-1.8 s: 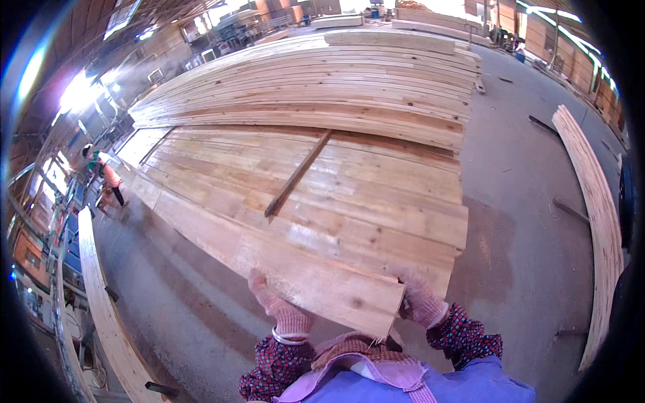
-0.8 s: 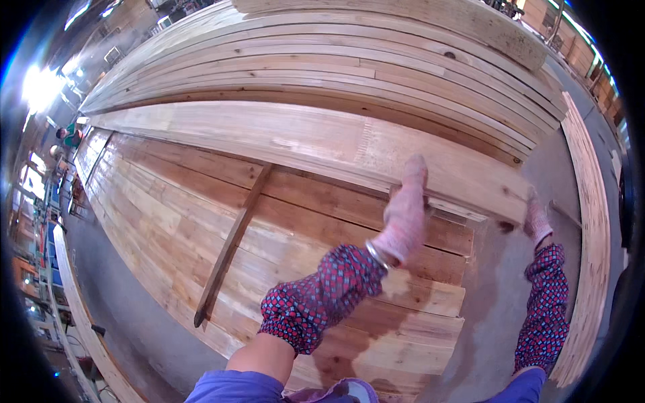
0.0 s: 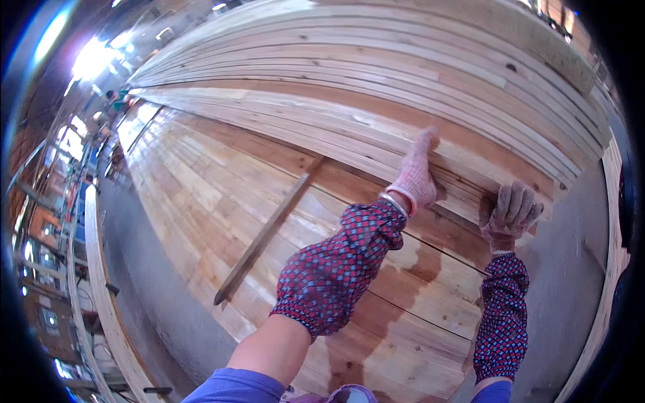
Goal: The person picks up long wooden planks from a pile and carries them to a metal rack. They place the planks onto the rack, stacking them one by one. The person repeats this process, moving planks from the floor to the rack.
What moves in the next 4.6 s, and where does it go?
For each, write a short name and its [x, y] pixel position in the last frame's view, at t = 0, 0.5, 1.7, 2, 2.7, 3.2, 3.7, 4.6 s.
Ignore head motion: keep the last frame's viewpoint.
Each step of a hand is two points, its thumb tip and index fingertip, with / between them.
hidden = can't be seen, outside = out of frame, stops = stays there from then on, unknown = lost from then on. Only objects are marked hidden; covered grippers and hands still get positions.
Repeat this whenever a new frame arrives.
bundle of long wooden planks: [338, 129] [289, 121] stops
bundle of long wooden planks: hidden [99, 358] [99, 358] [99, 358] outside outside outside [146, 402]
left hand: [441, 140]/[440, 147] [250, 343]/[249, 331] outside outside outside outside outside outside
right hand: [490, 199]/[505, 184] [504, 190]/[517, 167] outside outside outside outside outside outside

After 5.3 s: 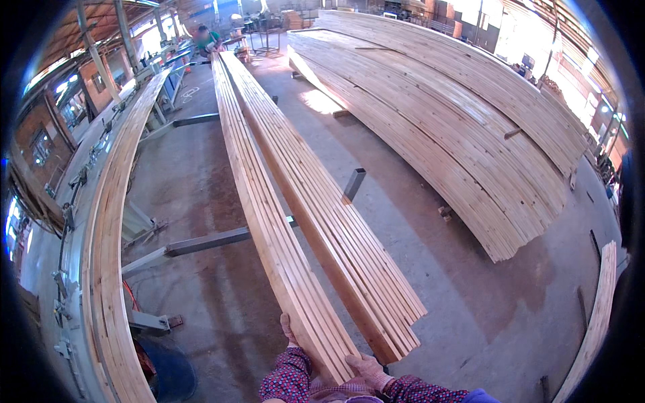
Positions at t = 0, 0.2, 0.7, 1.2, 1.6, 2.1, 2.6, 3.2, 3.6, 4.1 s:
bundle of long wooden planks: [268, 227] [275, 233] [307, 245] [441, 171] [493, 151] [527, 129] [544, 117] [537, 116] [524, 106] [524, 106]
left hand: [281, 316]/[305, 306] [283, 316]/[305, 307] [298, 291]/[308, 288] [467, 185]/[464, 187] [511, 156]/[510, 158] [541, 127]/[542, 130] [557, 125]/[556, 129] [558, 133]/[547, 143] [552, 144]/[549, 142] [476, 219]/[470, 216]
right hand: [345, 363]/[345, 357] [352, 355]/[348, 358] [394, 350]/[379, 358] [515, 258]/[504, 251] [541, 214]/[539, 206] [564, 171]/[564, 169] [579, 159]/[580, 157] [564, 148]/[568, 142] [562, 143]/[565, 136] [506, 194]/[498, 190]

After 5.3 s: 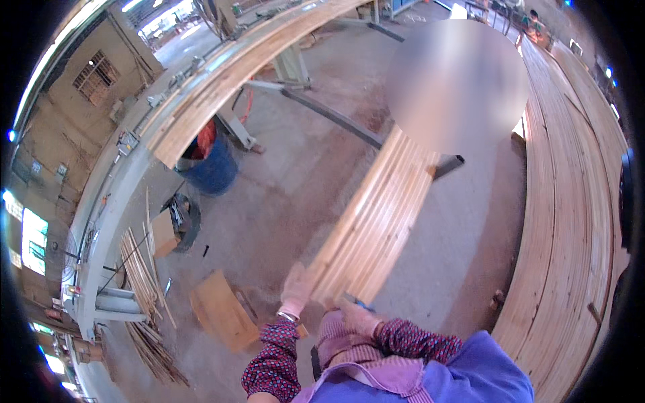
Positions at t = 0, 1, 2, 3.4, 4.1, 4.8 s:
bundle of long wooden planks: [368, 196] [363, 136] [366, 127] [367, 125] [387, 160] [469, 194]
left hand: [306, 281]/[307, 272] [299, 215]/[310, 226] [289, 203]/[312, 210] [301, 206]/[317, 222] [337, 203]/[351, 211] [483, 230]/[487, 239]
right hand: [341, 308]/[337, 309] [306, 254]/[294, 259] [285, 251]/[280, 253] [305, 246]/[293, 251] [337, 274]/[318, 272] [464, 314]/[444, 302]

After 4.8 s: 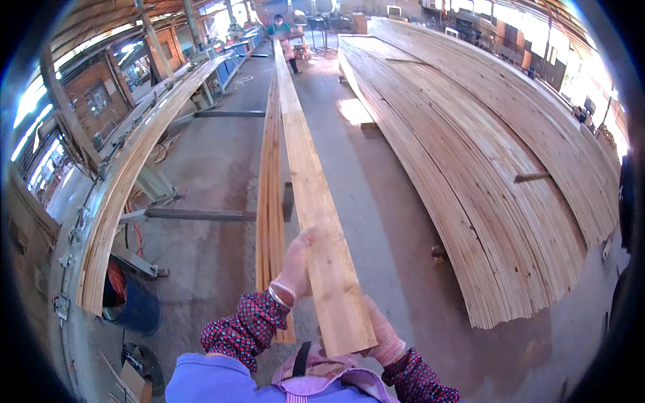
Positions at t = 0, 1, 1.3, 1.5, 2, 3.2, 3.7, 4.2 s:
bundle of long wooden planks: [314, 207] [488, 159] [537, 160] [556, 155] [563, 144] [540, 119] hidden hidden
left hand: [311, 229]/[326, 232] [530, 174]/[529, 176] [571, 164]/[571, 167] [589, 159]/[588, 165] [600, 172]/[594, 184] [454, 239]/[448, 234] [425, 309]/[419, 302] [317, 335]/[305, 330]
right hand: [359, 298]/[337, 301] [557, 233]/[554, 226] [592, 213]/[590, 212] [610, 203]/[607, 203] unknown

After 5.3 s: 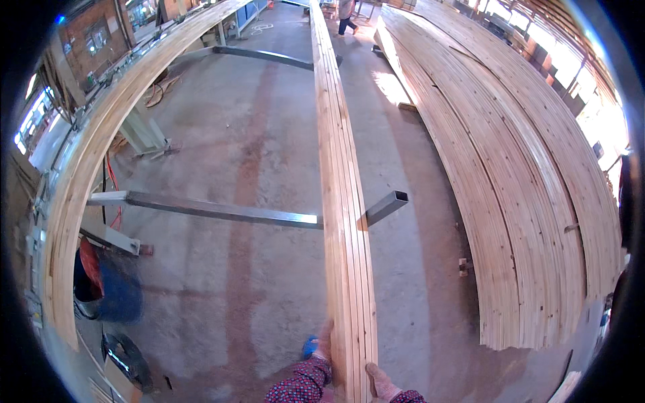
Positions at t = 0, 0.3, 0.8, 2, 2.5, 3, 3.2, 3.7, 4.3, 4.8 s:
bundle of long wooden planks: [343, 191] [308, 185] [293, 186] [413, 180] [492, 215] [545, 221] [551, 210] [549, 218] [554, 223] [560, 192]
left hand: [327, 321]/[347, 323] [282, 321]/[310, 323] [258, 318]/[288, 320] [484, 293]/[473, 275] [550, 256]/[538, 262] [585, 258]/[580, 265] [582, 264]/[576, 270] [577, 272]/[569, 278] [577, 248]/[563, 248] [579, 238]/[573, 239]
right hand: [362, 364]/[354, 368] [318, 368]/[308, 372] [294, 371]/[284, 373] [500, 349]/[468, 358] [541, 314]/[538, 305] [579, 300]/[575, 296] [579, 302]/[575, 299] [590, 294]/[586, 296] [575, 286]/[574, 285] [575, 274]/[574, 274]

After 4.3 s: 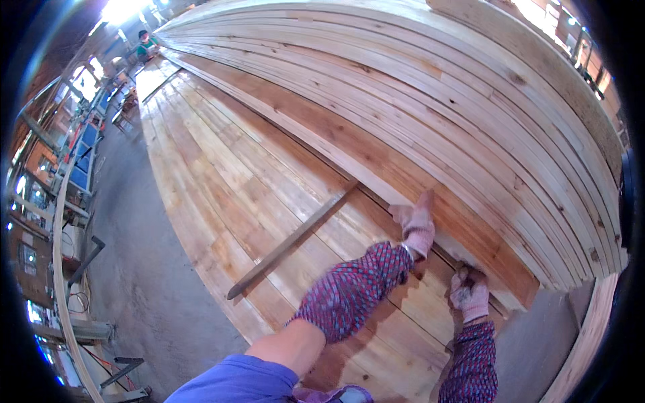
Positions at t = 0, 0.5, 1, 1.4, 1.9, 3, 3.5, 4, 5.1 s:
bundle of long wooden planks: [368, 166] [319, 125] [319, 125] [319, 125] hidden hidden hidden hidden hidden
long wooden plank: hidden hidden hidden hidden [81, 345] [81, 345] [81, 345] [74, 318] [74, 334]
left hand: [430, 195]/[399, 210] [362, 232]/[365, 223] [205, 369]/[210, 365] [204, 377]/[208, 373] [184, 377]/[185, 374] [121, 346]/[125, 350] [102, 336]/[107, 343] [84, 338]/[82, 344] [76, 339]/[73, 341]
right hand: [470, 274]/[467, 271] [433, 279]/[424, 282] [269, 324]/[266, 318] [181, 346]/[185, 345] [164, 327]/[168, 328] [105, 299]/[110, 297] [86, 310]/[87, 307] [74, 320]/[72, 320] [74, 323]/[77, 325]

